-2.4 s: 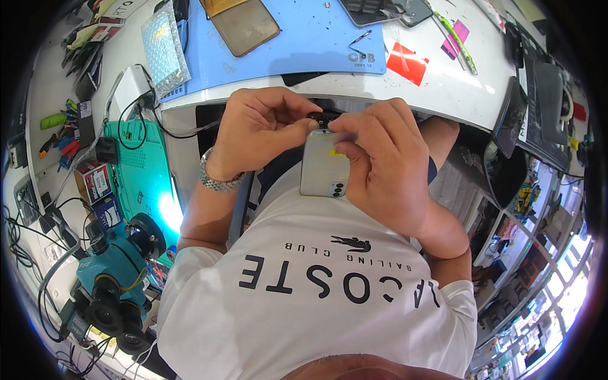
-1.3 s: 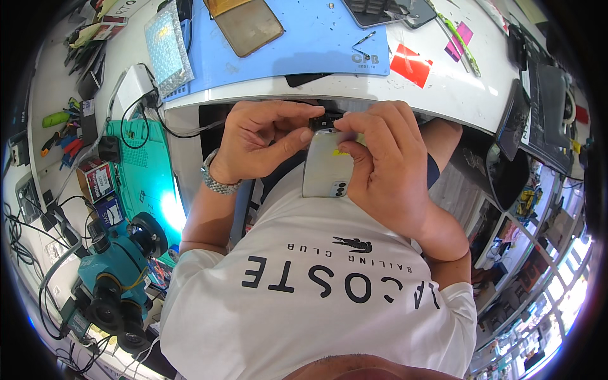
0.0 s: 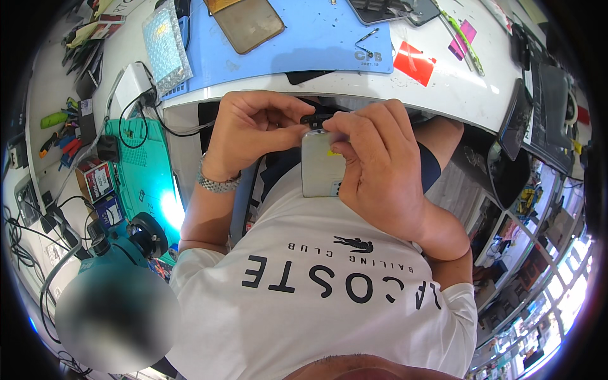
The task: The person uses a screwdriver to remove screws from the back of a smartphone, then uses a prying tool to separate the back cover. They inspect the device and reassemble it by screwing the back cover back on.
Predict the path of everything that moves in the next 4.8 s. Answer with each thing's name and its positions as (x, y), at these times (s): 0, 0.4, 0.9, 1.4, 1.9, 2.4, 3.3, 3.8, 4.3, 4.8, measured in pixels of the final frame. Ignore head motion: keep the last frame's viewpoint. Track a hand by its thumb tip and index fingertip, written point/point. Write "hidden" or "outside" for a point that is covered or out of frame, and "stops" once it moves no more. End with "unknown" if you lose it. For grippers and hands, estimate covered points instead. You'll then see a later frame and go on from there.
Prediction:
left hand: (302, 133)/(308, 107) (302, 134)/(307, 112) (302, 135)/(307, 113) (305, 134)/(308, 113) (305, 132)/(309, 116) (304, 129)/(309, 115) (295, 139)/(302, 120) (298, 136)/(303, 114) (297, 134)/(301, 125) (297, 138)/(297, 128)
right hand: (356, 141)/(337, 123) (347, 153)/(335, 129) (356, 148)/(336, 126) (356, 145)/(338, 127) (359, 145)/(339, 128) (355, 148)/(339, 126) (355, 145)/(337, 127) stops

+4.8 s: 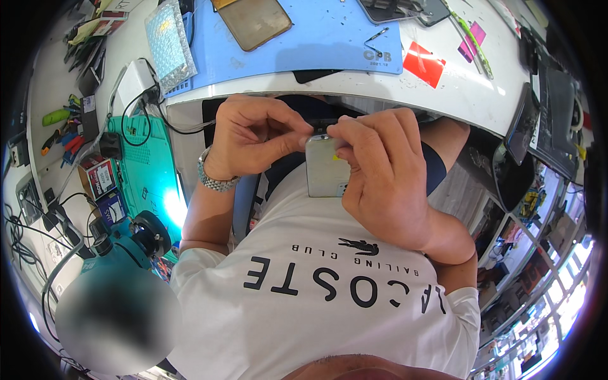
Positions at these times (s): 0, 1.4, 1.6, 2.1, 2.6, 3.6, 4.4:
left hand: (304, 139)/(304, 129) (305, 137)/(312, 114) (307, 136)/(313, 116) (305, 139)/(310, 122) (306, 135)/(311, 115) (299, 140)/(300, 119) (298, 142)/(304, 122)

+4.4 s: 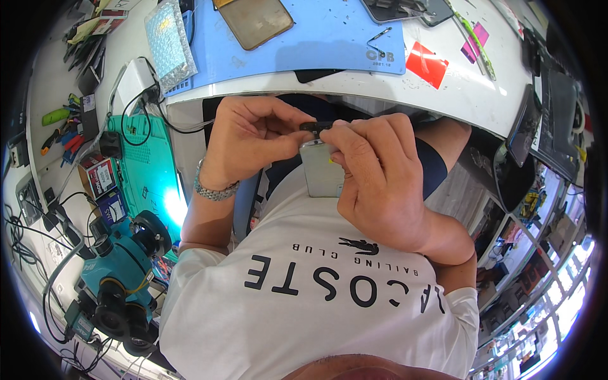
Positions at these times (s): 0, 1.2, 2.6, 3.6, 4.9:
silver realme smartphone: (320, 164) (338, 155) (369, 143) (292, 76) (305, 76)
left hand: (300, 143)/(306, 122) (317, 137)/(316, 115) (318, 136)/(326, 91) (221, 57)/(340, 47) (289, 53)/(290, 19)
right hand: (360, 154)/(336, 130) (362, 143)/(354, 113) (407, 173)/(409, 160) (331, 169)/(322, 171) (353, 137)/(359, 112)

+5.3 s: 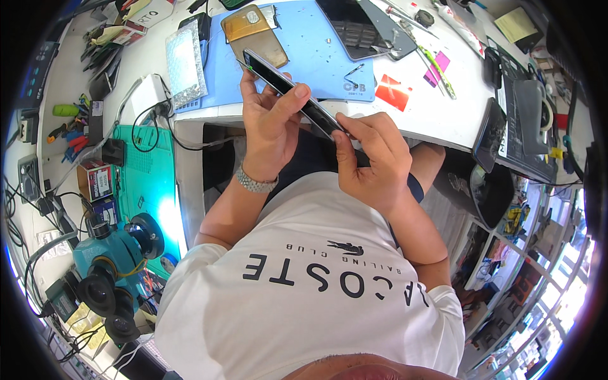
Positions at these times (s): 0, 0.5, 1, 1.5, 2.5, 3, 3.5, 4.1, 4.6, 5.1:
silver realme smartphone: (295, 95) (303, 104) (302, 101) (300, 106) (294, 96) (314, 99) (328, 116) (349, 89) (293, 67) (304, 32)
left hand: (296, 90)/(268, 59) (307, 100)/(269, 61) (323, 112)/(272, 67) (299, 96)/(262, 75) (308, 91)/(260, 67) (284, 76)/(297, 61) (310, 92)/(322, 82) (264, 81)/(299, 67) (300, 56)/(268, 19) (347, 76)/(282, 1)
right hand: (344, 132)/(346, 118) (338, 134)/(340, 124) (339, 138)/(339, 129) (346, 142)/(343, 126) (343, 135)/(342, 122) (341, 129)/(336, 119) (355, 87)/(355, 86) (385, 104)/(399, 88) (344, 113)/(347, 99) (331, 54)/(331, 31)

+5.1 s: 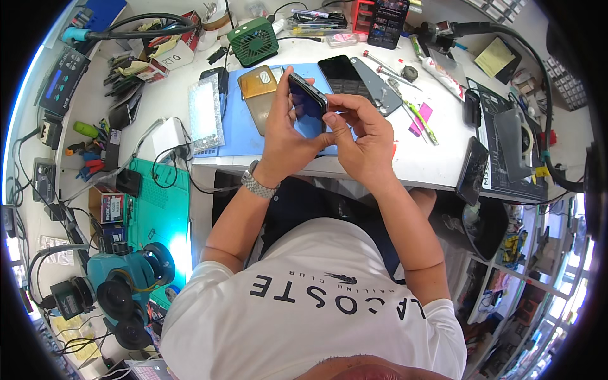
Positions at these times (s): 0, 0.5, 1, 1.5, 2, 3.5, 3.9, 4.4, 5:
silver realme smartphone: (308, 99) (314, 106) (322, 110) (319, 111) (319, 110) (312, 141) (317, 171) (317, 181) (315, 194)
left hand: (341, 135)/(291, 70) (339, 139)/(301, 73) (338, 140)/(310, 83) (330, 142)/(302, 96) (330, 140)/(303, 94) (291, 133)/(323, 116) (290, 136)/(331, 140) (295, 144)/(334, 156) (287, 161)/(336, 174)
right hand: (328, 118)/(329, 99) (334, 120)/(333, 100) (347, 123)/(346, 109) (347, 124)/(346, 113) (343, 122)/(349, 120) (324, 125)/(328, 97) (326, 156)/(336, 132) (332, 170)/(342, 158) (401, 116)/(405, 116)

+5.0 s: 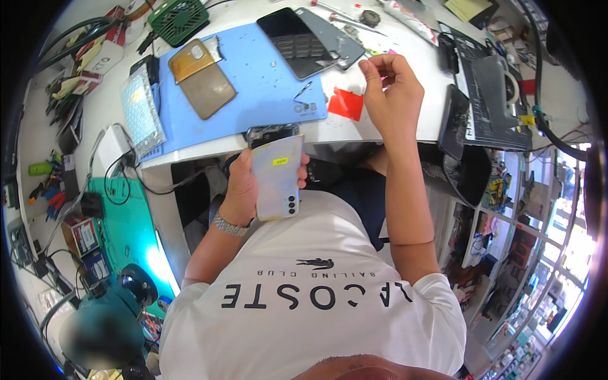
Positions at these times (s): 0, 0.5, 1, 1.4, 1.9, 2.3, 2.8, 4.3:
silver screwdriver with red cap: (353, 25) (330, 8) (358, 18) (284, 119) (276, 121) (270, 133) (261, 133) (262, 131)
left hand: (235, 144)/(297, 143) (249, 143)/(297, 145) (255, 139)/(299, 135) stops
right hand: (366, 67)/(371, 68) (344, 19)/(341, 10) (366, 20)/outside (313, 116)/(326, 99) (304, 121)/(306, 109) (298, 141)/(295, 136) (284, 138)/(283, 136) (282, 137)/(272, 129)

